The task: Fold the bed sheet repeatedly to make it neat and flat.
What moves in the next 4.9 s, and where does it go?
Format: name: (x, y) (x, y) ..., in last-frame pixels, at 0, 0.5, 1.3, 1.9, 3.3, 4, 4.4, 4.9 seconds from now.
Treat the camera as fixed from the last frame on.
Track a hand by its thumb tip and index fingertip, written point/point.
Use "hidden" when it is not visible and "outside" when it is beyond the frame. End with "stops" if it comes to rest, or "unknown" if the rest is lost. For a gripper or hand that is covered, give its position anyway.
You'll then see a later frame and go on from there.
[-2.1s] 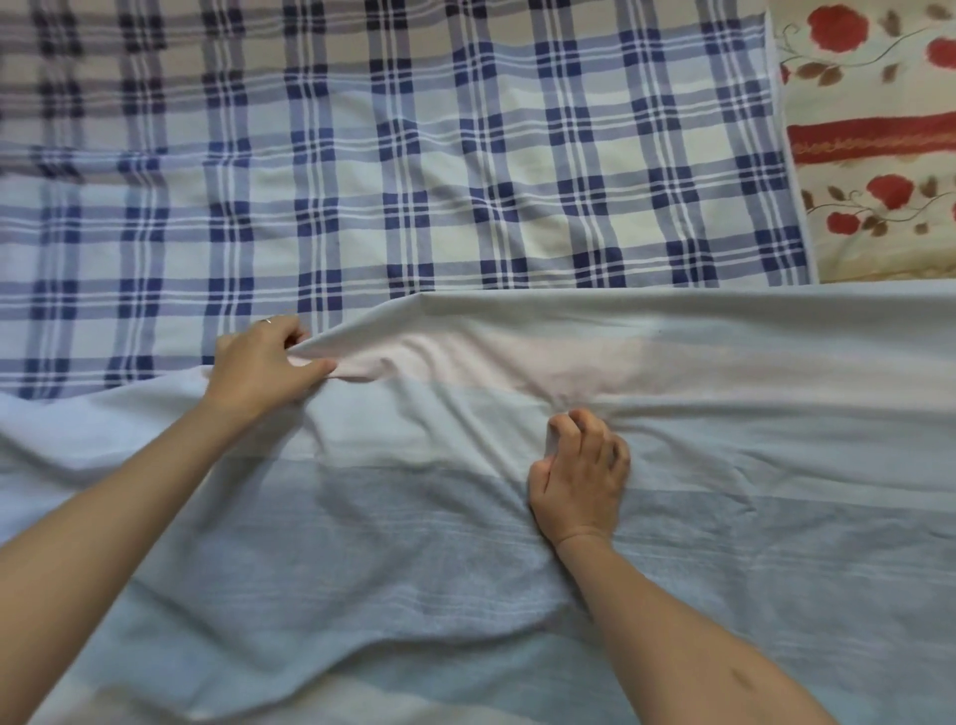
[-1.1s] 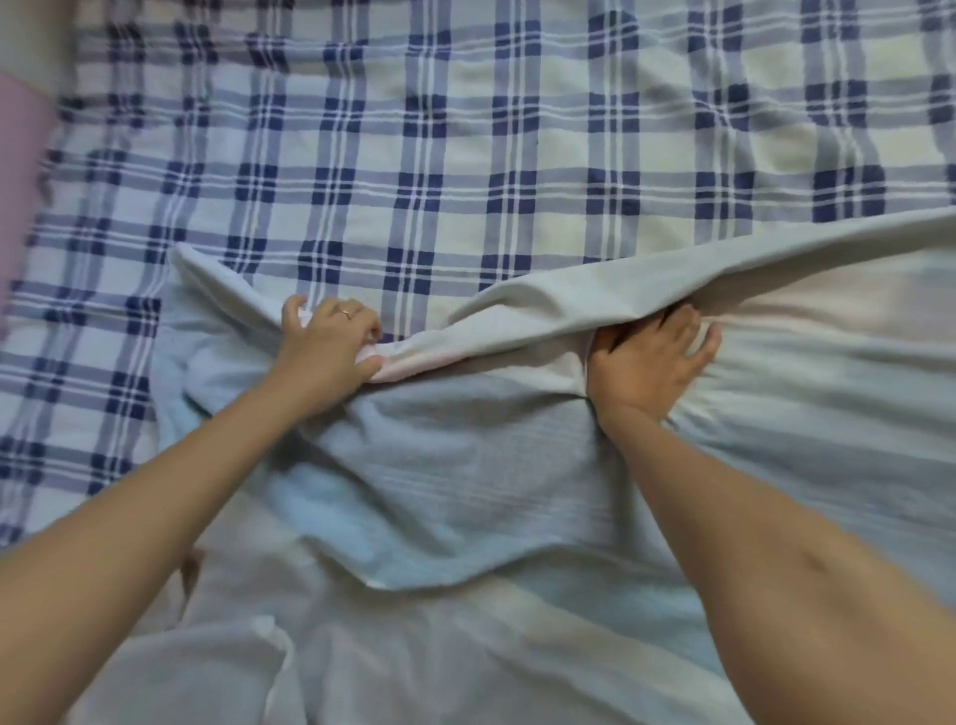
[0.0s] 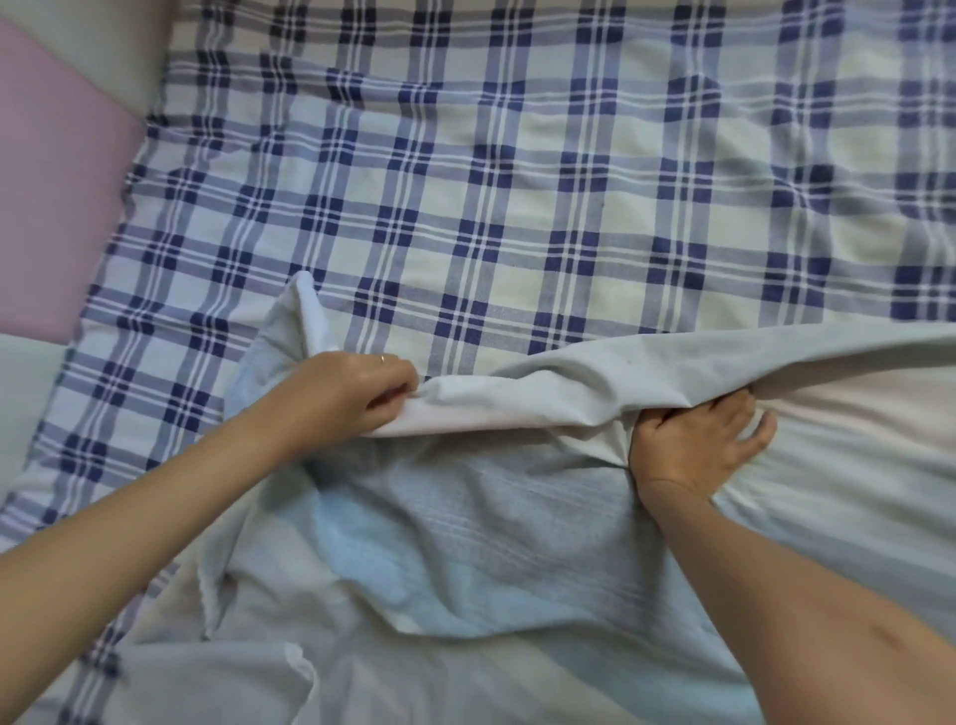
pale blue and pink striped bed sheet: (515, 546) (506, 571) (517, 488) (527, 546) (459, 474) (471, 480) (464, 505) (449, 512)
left hand: (403, 394)/(404, 394) (408, 432)/(402, 441) (422, 239)/(404, 244) (433, 555)/(454, 519) (304, 289)/(232, 255) (321, 333)/(246, 299) (281, 439)/(251, 433) (208, 435)/(223, 433)
right hand: (675, 405)/(733, 388) (670, 404)/(733, 382) (673, 402)/(706, 370) (672, 400)/(705, 371) (671, 400)/(703, 374) (670, 401)/(702, 374) (625, 350)/(650, 298) (581, 248)/(558, 230)

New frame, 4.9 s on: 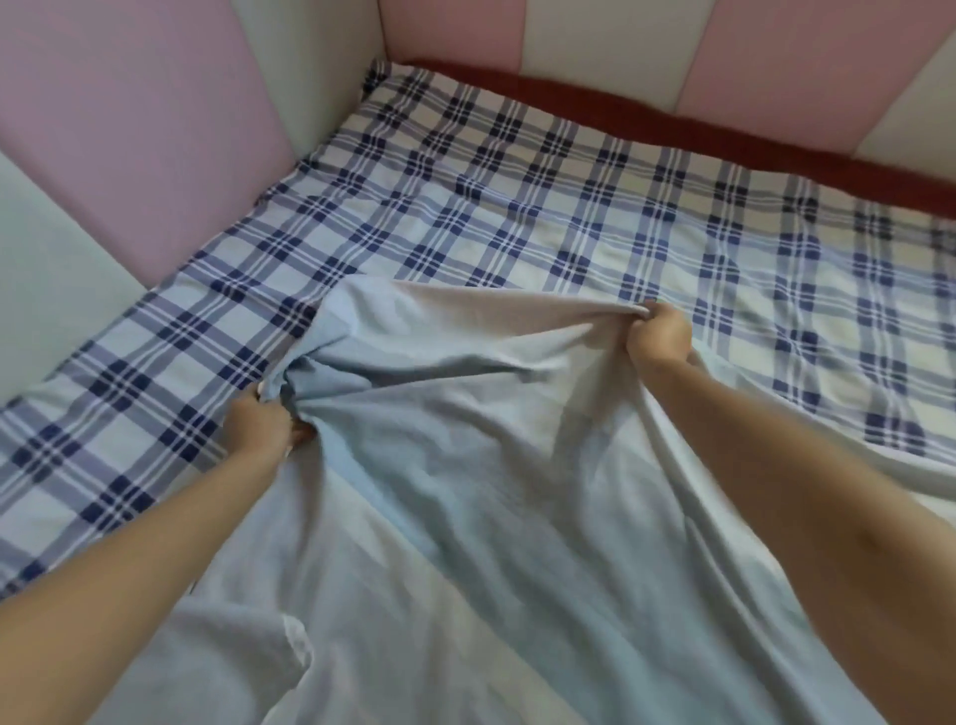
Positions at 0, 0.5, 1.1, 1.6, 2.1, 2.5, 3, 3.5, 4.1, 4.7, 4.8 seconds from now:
pale blue and pink striped bed sheet: (478, 531) (463, 524) (441, 498) (434, 500) (489, 563) (544, 652) outside outside outside outside outside
left hand: (273, 392)/(284, 397) (362, 447)/(229, 440) (363, 433)/(231, 433) (360, 433)/(231, 430) (360, 439)/(248, 431) outside outside outside outside/(23, 707) outside outside
right hand: (646, 328)/(627, 313) (555, 344)/(547, 293) (445, 289)/(451, 288) (442, 284)/(456, 262) (637, 410)/(664, 373) outside/(523, 688) outside/(511, 712) outside outside outside/(380, 640) (418, 700)/(418, 677)

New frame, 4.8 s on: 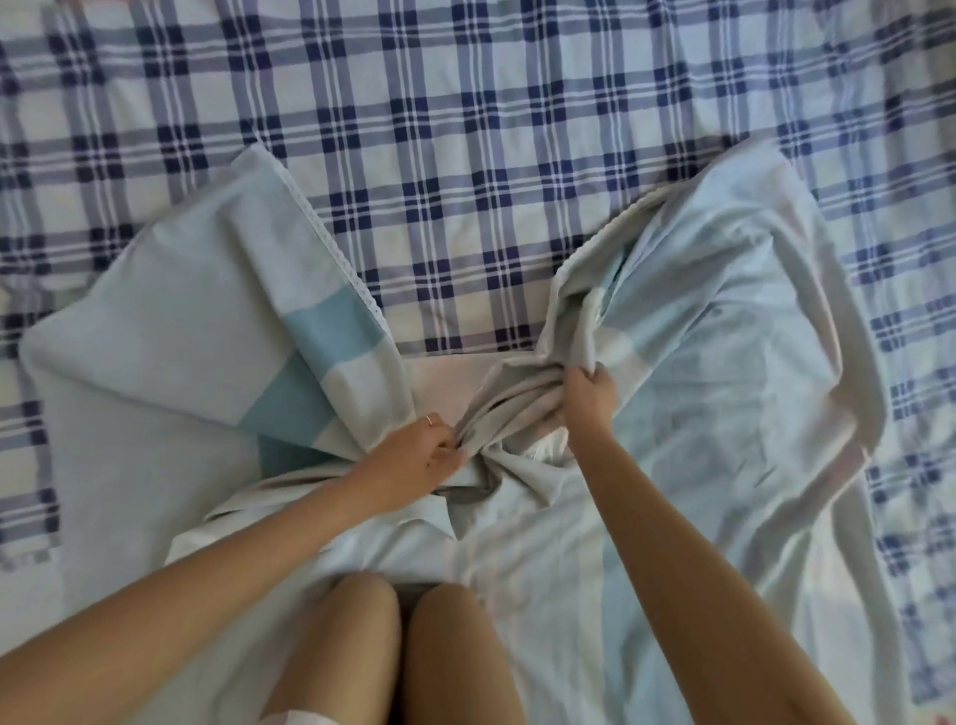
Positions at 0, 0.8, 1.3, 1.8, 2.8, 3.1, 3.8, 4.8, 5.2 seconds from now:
pale blue and pink striped bed sheet: (493, 448) (499, 410) (502, 483) (478, 489) (546, 579) (610, 541) (559, 565) outside outside
left hand: (466, 451)/(443, 463) (509, 297)/(497, 303) (451, 577)/(484, 577) (400, 569)/(451, 589) (376, 503)/(392, 516) (439, 204)/(492, 185) (366, 400)/(356, 324) outside/(931, 487) outside
right hand: (575, 376)/(573, 368) (537, 372)/(534, 336) (627, 328)/(685, 285) (624, 303)/(640, 320) (694, 629)/(748, 666) outside outside outside outside

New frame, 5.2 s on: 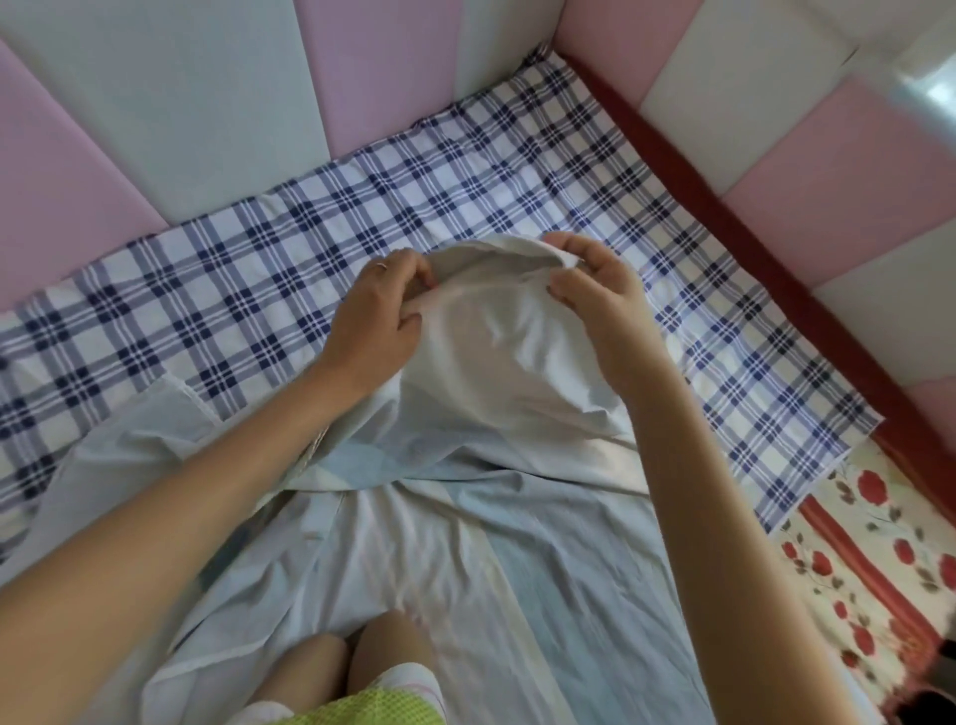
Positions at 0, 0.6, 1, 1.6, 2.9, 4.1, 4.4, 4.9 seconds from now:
pale blue and pink striped bed sheet: (448, 493) (442, 505) (414, 464) (453, 350) (339, 465) (287, 492) (283, 489) (275, 481)
left hand: (408, 307)/(424, 280) (422, 213)/(420, 208) (367, 135)/(364, 143) (414, 97)/(404, 116) (232, 470)/(224, 466) (193, 533)/(182, 502) (138, 448)/(125, 431) (143, 424)/(141, 433)
right hand: (553, 283)/(537, 249) (490, 336)/(519, 280) (575, 372)/(583, 383) (606, 301)/(598, 299) (334, 477)/(317, 436) (281, 434)/(280, 425) (271, 425)/(267, 422) (240, 450)/(235, 414)

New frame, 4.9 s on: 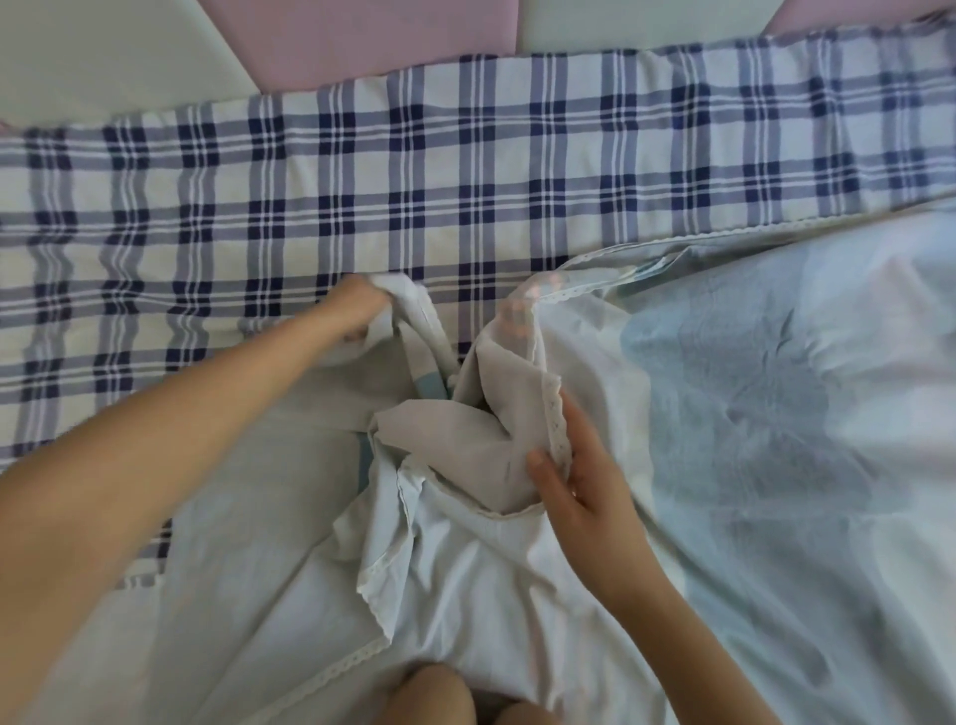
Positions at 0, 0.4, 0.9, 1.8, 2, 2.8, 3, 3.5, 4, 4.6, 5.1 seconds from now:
pale blue and pink striped bed sheet: (515, 486) (466, 420) (486, 413) (535, 418) (543, 423) (588, 506) (599, 540) (606, 553) (601, 564) (575, 601) (602, 677)
left hand: (385, 301)/(378, 310) (124, 64)/(138, 87) (474, 334)/(481, 296) (425, 263)/(410, 197) (476, 270)/(441, 225) (463, 572)/(544, 544) (448, 593)/(487, 545) (469, 520)/(462, 509) (449, 534)/(455, 513) (481, 662)/(472, 636) (493, 656)/(472, 641)
right hand: (531, 451)/(539, 382) (490, 401)/(498, 435) (407, 400)/(388, 352) (603, 391)/(581, 358) (630, 424)/(612, 394) (700, 504)/(689, 430) (709, 546)/(682, 499) (699, 502)/(709, 492) (702, 498)/(709, 491) (707, 505)/(711, 490) (774, 679)/(766, 653)

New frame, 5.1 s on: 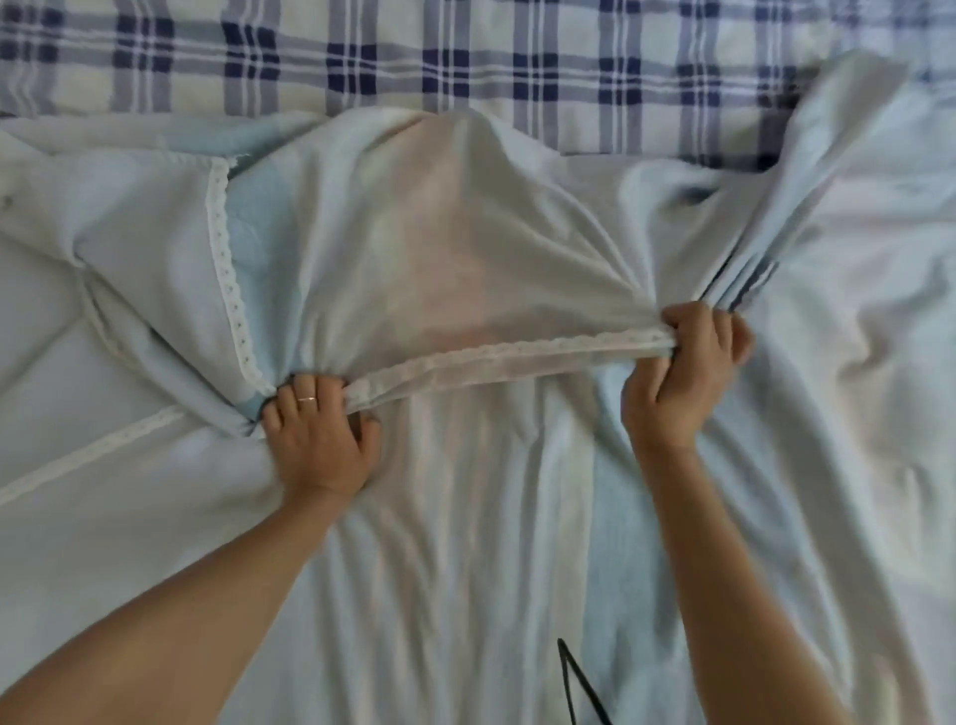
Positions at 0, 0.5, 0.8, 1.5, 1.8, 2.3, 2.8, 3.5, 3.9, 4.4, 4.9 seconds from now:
pale blue and pink striped bed sheet: (478, 404) (501, 503) (482, 570) (463, 664) outside hidden hidden hidden hidden hidden hidden
left hand: (358, 417)/(333, 403) (353, 417)/(320, 387) (275, 580)/(278, 595) (282, 724)/(280, 720) outside unknown
right hand: (664, 348)/(658, 335) (564, 581)/(579, 573) (560, 581)/(576, 572) (563, 588)/(572, 566) outside unknown

